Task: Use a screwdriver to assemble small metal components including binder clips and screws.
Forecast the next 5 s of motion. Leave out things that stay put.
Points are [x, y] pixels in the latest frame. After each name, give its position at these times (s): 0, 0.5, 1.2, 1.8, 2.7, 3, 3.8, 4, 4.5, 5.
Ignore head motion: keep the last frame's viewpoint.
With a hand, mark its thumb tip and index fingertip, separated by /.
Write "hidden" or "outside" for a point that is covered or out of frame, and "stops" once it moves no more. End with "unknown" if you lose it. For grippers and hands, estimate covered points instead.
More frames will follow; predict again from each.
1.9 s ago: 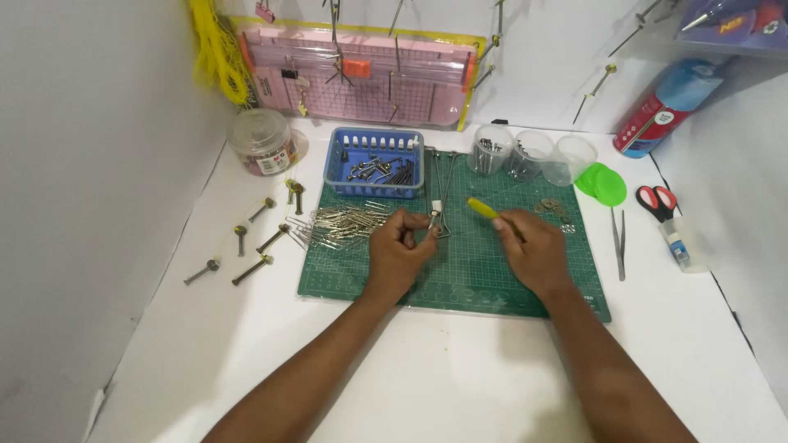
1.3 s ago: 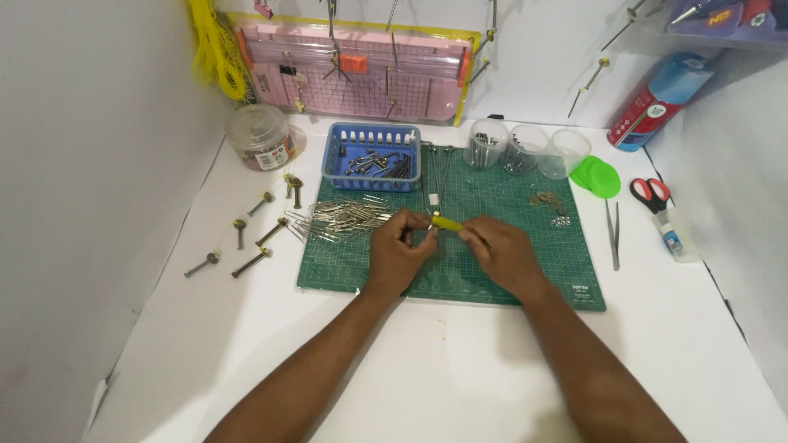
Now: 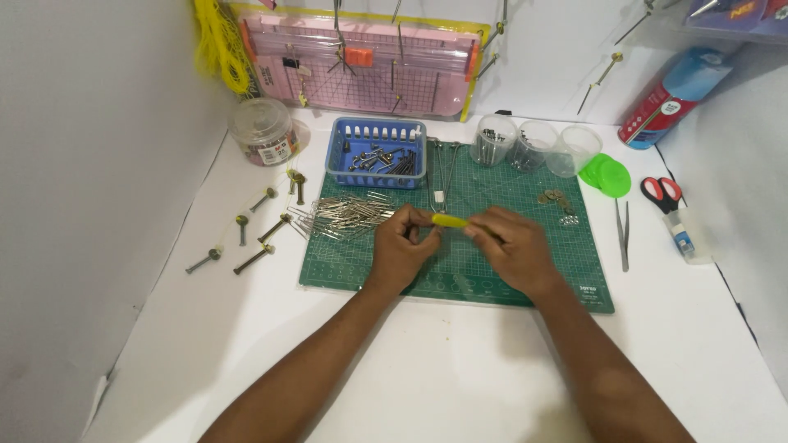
yellow toothbrush: [475, 226] [478, 225] [500, 216] [485, 224] [502, 216] [502, 227] [507, 231] stops
thin silver bolt: [432, 224] [438, 220] [437, 219] [435, 220] [435, 213] [436, 218] [451, 234] stops
small metal nut: [441, 211] [442, 211] [444, 211] [443, 210] [441, 207] [439, 211] [462, 227] [457, 231] [463, 232] [465, 232]
left hand: [440, 233]/[427, 229] [438, 227]/[429, 226] [438, 225]/[433, 214] [439, 227]/[436, 192] [434, 222]/[423, 183] [440, 231]/[433, 194] [452, 246]/[448, 234] stops
right hand: [467, 231]/[468, 223] [473, 231]/[473, 222] [489, 215]/[490, 209] [474, 225]/[474, 218] [492, 218]/[497, 211] [490, 228]/[491, 216] [475, 225]/[468, 213] [468, 233]/[467, 214] [479, 223]/[465, 220] [471, 234]/[464, 230]

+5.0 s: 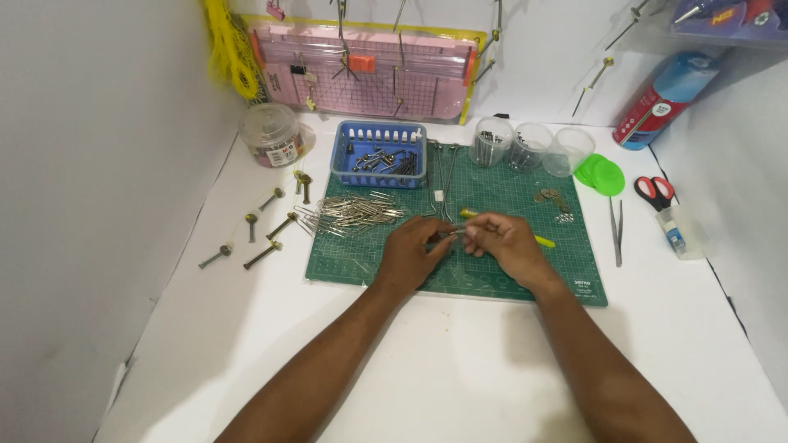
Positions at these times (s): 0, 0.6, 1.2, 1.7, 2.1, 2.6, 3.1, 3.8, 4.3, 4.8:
thin silver bolt: [453, 233] [445, 223] [448, 220] [461, 222] [464, 227] [483, 233] [530, 163] [484, 138] stops
small metal nut: [465, 231] [467, 249] [519, 198] [557, 218] [549, 218] [539, 218] stops
left hand: [452, 243]/[451, 230] [447, 230]/[442, 221] [449, 228]/[446, 215] [461, 233]/[459, 220] [463, 234]/[462, 223] [469, 250]/[465, 238] [475, 198]/[477, 187] [469, 168]/[468, 150] stops
right hand: [471, 233]/[464, 229] [466, 248]/[467, 234] [517, 205]/[521, 196] [561, 208]/[564, 198] [535, 217]/[536, 202] [482, 232]/[482, 226] [532, 169]/[535, 157] [490, 142]/[491, 141] [493, 147]/[493, 147] [494, 148]/[495, 149]

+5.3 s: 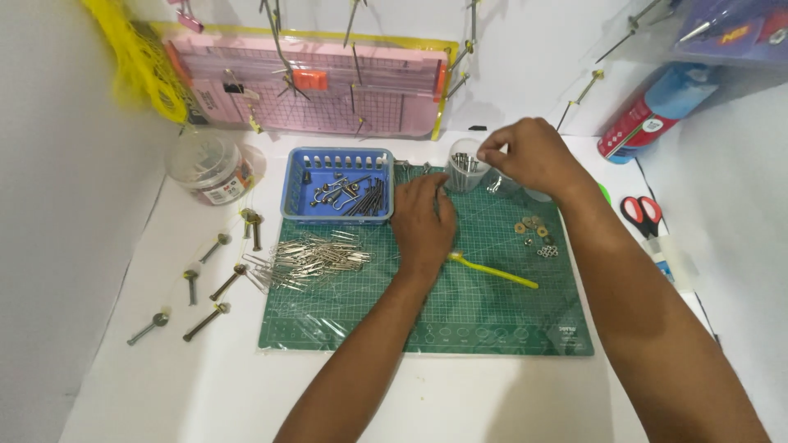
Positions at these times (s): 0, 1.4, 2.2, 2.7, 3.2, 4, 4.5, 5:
thin silver bolt: hidden [325, 197] [362, 148] [456, 166] [442, 191] [435, 196] [467, 230] [460, 273]
small metal nut: hidden hidden hidden hidden hidden hidden [404, 188] [445, 263]
left hand: [442, 194]/[445, 177] [276, 231]/[282, 207] [281, 231]/[289, 206] [255, 224]/[253, 200] [355, 173]/[365, 171] [375, 164]/[377, 167] [405, 198]/[403, 186] [439, 270]/[442, 259]
right hand: [483, 158]/[483, 155] [333, 195]/[327, 188] [357, 160]/[353, 148] [451, 185]/[445, 168] [439, 201]/[437, 186] [434, 205]/[434, 189] [462, 243]/[464, 226] [469, 276]/[474, 267]

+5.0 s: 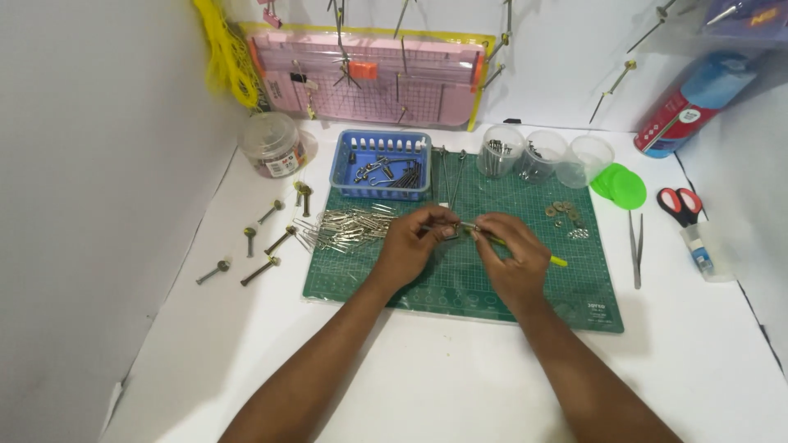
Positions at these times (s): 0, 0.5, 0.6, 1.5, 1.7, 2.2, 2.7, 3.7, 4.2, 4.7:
thin silver bolt: [468, 228] [470, 233] [468, 233] [466, 234] [466, 235] [462, 233] [465, 230] [466, 232] [470, 230] [428, 217]
small metal nut: [457, 225] [458, 230] [458, 231] [459, 233] [458, 234] [457, 232] [460, 231] [470, 231] [465, 228] [437, 215]
left hand: [451, 231]/[455, 221] [452, 235]/[457, 222] [452, 235]/[456, 224] [453, 239]/[456, 226] [451, 238]/[458, 225] [451, 237]/[455, 224] [454, 237]/[456, 224] [458, 241]/[459, 228] [462, 244]/[463, 220] [434, 217]/[436, 203]
right hand: [476, 232]/[481, 222] [474, 241]/[476, 228] [472, 241]/[475, 229] [479, 235]/[476, 233] [479, 232]/[474, 245] [479, 236]/[472, 237] [485, 229]/[473, 241] [485, 230]/[475, 229] [475, 238]/[473, 228] [504, 227]/[508, 215]

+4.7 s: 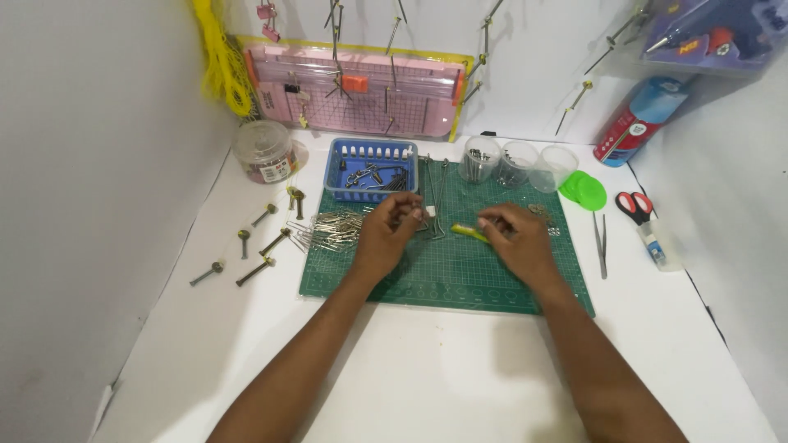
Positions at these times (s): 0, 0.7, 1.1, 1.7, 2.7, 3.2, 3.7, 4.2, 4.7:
yellow toothbrush: [491, 241] [501, 221] [475, 231] [473, 223] [474, 229] [459, 232] [455, 240] [457, 239] [455, 246]
thin silver bolt: [414, 214] [423, 222] [426, 228] [426, 224] [422, 224] [419, 228] stops
left hand: [419, 214]/[420, 202] [423, 232]/[420, 219] [424, 237]/[420, 232] [423, 232]/[422, 229] [422, 233]/[419, 229] [418, 231]/[414, 233] [414, 228]/[419, 224] [424, 239]/[417, 233] [423, 243]/[419, 238]
right hand: [481, 223]/[484, 212] [493, 225]/[494, 216] [465, 238]/[464, 227] [465, 231]/[466, 223] [469, 229]/[470, 222] [453, 239]/[455, 232] [449, 246]/[451, 235] [453, 245]/[454, 234] [458, 245]/[457, 234]

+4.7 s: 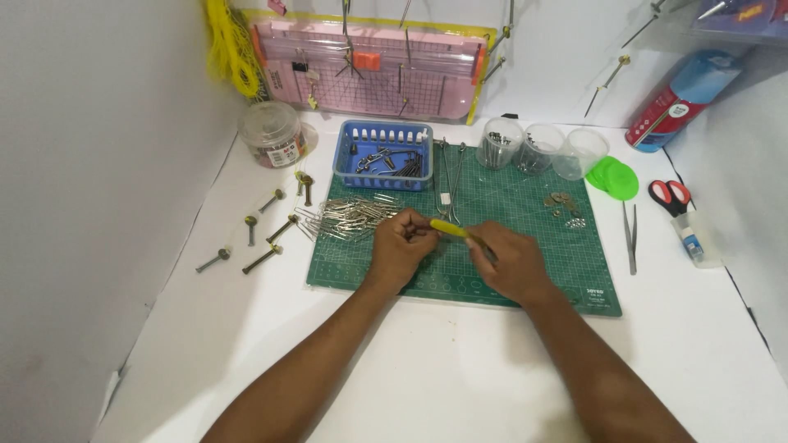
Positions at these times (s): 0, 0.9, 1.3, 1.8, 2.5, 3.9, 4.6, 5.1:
yellow toothbrush: [472, 239] [498, 224] [486, 234] [497, 215] [495, 215] [499, 217] [469, 233] [489, 213]
right hand: [476, 238]/[474, 226] [493, 226]/[494, 217] [482, 234]/[483, 222] [487, 222]/[488, 211] [483, 225]/[484, 216] [488, 220]/[491, 210] [468, 235]/[468, 224] [479, 227]/[478, 215]

